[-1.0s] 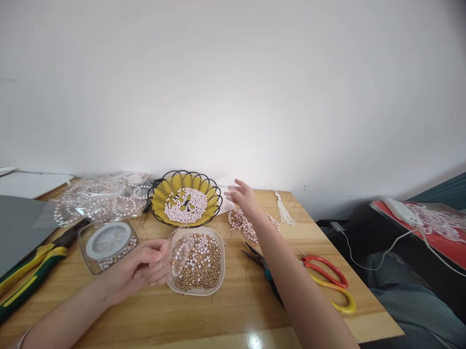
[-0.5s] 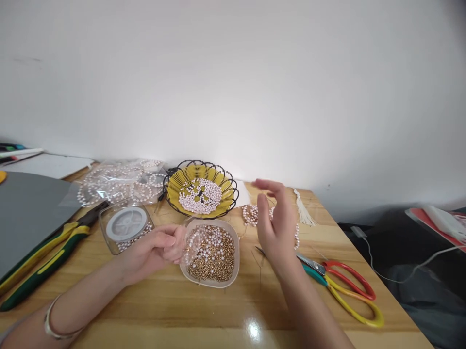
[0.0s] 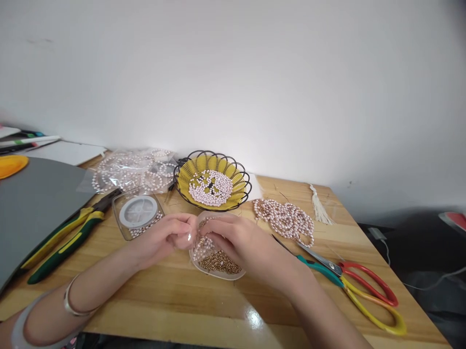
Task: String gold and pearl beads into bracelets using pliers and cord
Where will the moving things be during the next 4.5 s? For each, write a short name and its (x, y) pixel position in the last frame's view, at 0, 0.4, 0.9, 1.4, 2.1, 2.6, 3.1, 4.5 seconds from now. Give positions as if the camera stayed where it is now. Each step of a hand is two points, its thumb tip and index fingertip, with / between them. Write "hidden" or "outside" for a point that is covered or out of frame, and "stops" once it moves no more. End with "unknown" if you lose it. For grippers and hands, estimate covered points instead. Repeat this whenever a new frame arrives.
pearl and gold bead bracelet: (202, 243) (211, 237) (244, 214) (208, 249) (204, 229) (199, 228) (197, 230) (202, 240)
left hand: (198, 226)/(177, 237) (206, 241)/(207, 215) (209, 240)/(211, 215) (211, 238)/(209, 253) (205, 222)/(205, 237) (199, 218)/(200, 232) (195, 219)/(197, 228) (209, 242)/(212, 240)
right hand: (211, 237)/(202, 244) (216, 230)/(211, 233) (244, 205)/(243, 219) (217, 237)/(213, 240) (222, 230)/(227, 234) (226, 221)/(228, 228) (222, 227)/(225, 237) (211, 239)/(215, 245)

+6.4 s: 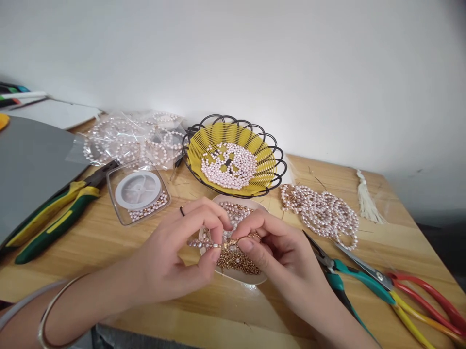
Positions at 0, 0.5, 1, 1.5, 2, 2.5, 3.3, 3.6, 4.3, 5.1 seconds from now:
pearl and gold bead bracelet: (208, 244) (206, 236) (204, 234) (200, 227) (198, 224) (200, 224) (191, 272) (193, 266) (259, 245) (230, 238)
left hand: (215, 243)/(217, 249) (222, 242)/(229, 233) (223, 243)/(226, 235) (215, 223)/(218, 227) (214, 221)/(216, 224) (215, 222)/(215, 225) (236, 233)/(233, 245) (234, 222)/(224, 234) (273, 223)/(271, 231) (239, 238)/(228, 245)
right hand: (236, 235)/(237, 249) (261, 214)/(249, 228) (256, 217)/(249, 225) (253, 218)/(255, 212) (257, 212)/(257, 204) (263, 216)/(262, 210) (232, 238)/(226, 228) (233, 232)/(231, 211) (250, 242)/(260, 217) (245, 233)/(244, 249)

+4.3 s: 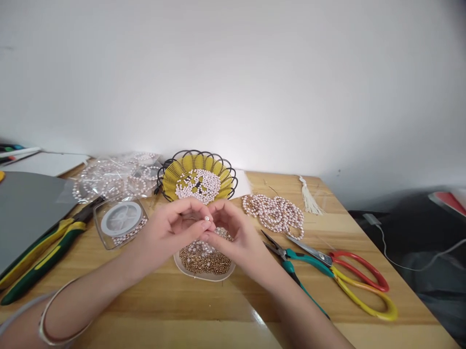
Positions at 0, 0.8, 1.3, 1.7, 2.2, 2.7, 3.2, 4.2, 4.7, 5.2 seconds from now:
pearl and gold bead bracelet: (204, 238) (193, 241) (184, 255) (183, 252) (190, 252) (191, 254) (191, 254) (190, 249) (190, 243) (188, 242)
small clear plastic bag: hidden hidden (207, 236) (215, 236) (270, 177) (239, 181) hidden hidden hidden hidden
teal-handled needle-nose pliers: (287, 258) (287, 258) (287, 258) (287, 258) (287, 258) (287, 258) (287, 258) (292, 265) (301, 276) (273, 275)
left hand: (210, 221)/(210, 227) (202, 241)/(196, 249) (184, 237)/(184, 257) (183, 236)/(180, 257) (183, 232)/(180, 254) (186, 236)/(182, 257) (187, 234)/(186, 252) (190, 243)/(204, 238) (193, 247)/(204, 235) (192, 241)/(203, 229)
right hand: (198, 237)/(205, 219) (199, 233)/(199, 245) (210, 234)/(205, 223) (223, 217)/(223, 216) (271, 186)/(273, 183) (236, 181)/(239, 181) (278, 219)/(282, 226) (310, 290)/(297, 261) (305, 290)/(302, 272) (263, 280)/(257, 249)

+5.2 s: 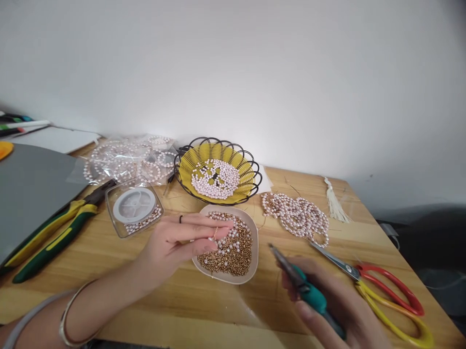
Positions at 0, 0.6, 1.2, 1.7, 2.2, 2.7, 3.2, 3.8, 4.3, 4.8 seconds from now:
pearl and gold bead bracelet: (217, 244) (216, 232) (215, 232) (215, 232) (218, 238) (222, 252) (218, 245) (218, 241) (220, 246) (221, 245)
teal-handled needle-nose pliers: (307, 289) (254, 248) (256, 251) (256, 250) (262, 253) (270, 260) (265, 255) (262, 256) (265, 261) (265, 255)
left hand: (221, 243)/(237, 231) (220, 234)/(233, 215) (222, 241)/(236, 217) (222, 240)/(236, 217) (220, 238)/(218, 242) (222, 249)/(220, 255) (219, 234)/(215, 245) (220, 237)/(224, 239) (218, 241)/(219, 254) (220, 242)/(225, 248)
right hand: (290, 290)/(282, 253) (250, 261)/(243, 251) (253, 266)/(244, 253) (252, 263)/(243, 253) (259, 270)/(248, 248) (271, 277)/(257, 252) (267, 275)/(256, 244) (268, 280)/(256, 246) (267, 281)/(257, 252) unknown

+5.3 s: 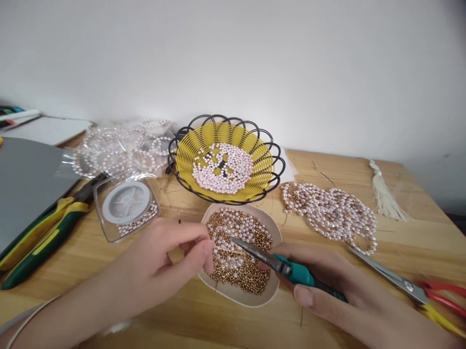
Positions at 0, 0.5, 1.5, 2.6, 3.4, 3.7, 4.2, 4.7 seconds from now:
pearl and gold bead bracelet: (224, 258) (223, 252) (212, 255) (213, 261) (205, 263) (206, 265) (209, 260) (216, 256)
teal-handled needle-nose pliers: (290, 269) (308, 258) (282, 267) (279, 272) (283, 269) (284, 271) (282, 274) (277, 268)
left hand: (204, 242)/(208, 271) (208, 240)/(234, 237) (221, 260)/(231, 263) (220, 252)/(222, 248) (216, 248)/(234, 248) (216, 248)/(236, 250) (217, 243)/(224, 248) (216, 238)/(223, 245)
right hand: (292, 290)/(270, 251) (298, 274)/(289, 234) (285, 266)/(272, 233) (275, 290)/(267, 249) (276, 279)/(265, 251) (277, 278)/(263, 254) (274, 277)/(270, 286) (267, 280)/(255, 258)

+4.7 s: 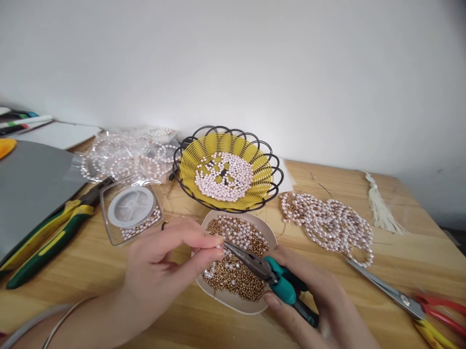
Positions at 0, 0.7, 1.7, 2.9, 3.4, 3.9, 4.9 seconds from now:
pearl and gold bead bracelet: (218, 262) (220, 268) (221, 266) (221, 268) (223, 266) (226, 266) (221, 268)
teal-handled needle-nose pliers: (275, 276) (281, 269) (280, 266) hidden (306, 266) (307, 275) (276, 282)
left hand: (217, 244)/(225, 251) (221, 248)/(221, 251) (225, 255)/(226, 260) (216, 260)/(228, 267) (217, 253)/(216, 265) (216, 247)/(229, 254) (221, 253)/(223, 253)
right hand: (265, 287)/(254, 266) (272, 279)/(266, 262) (282, 266)/(273, 240) unknown

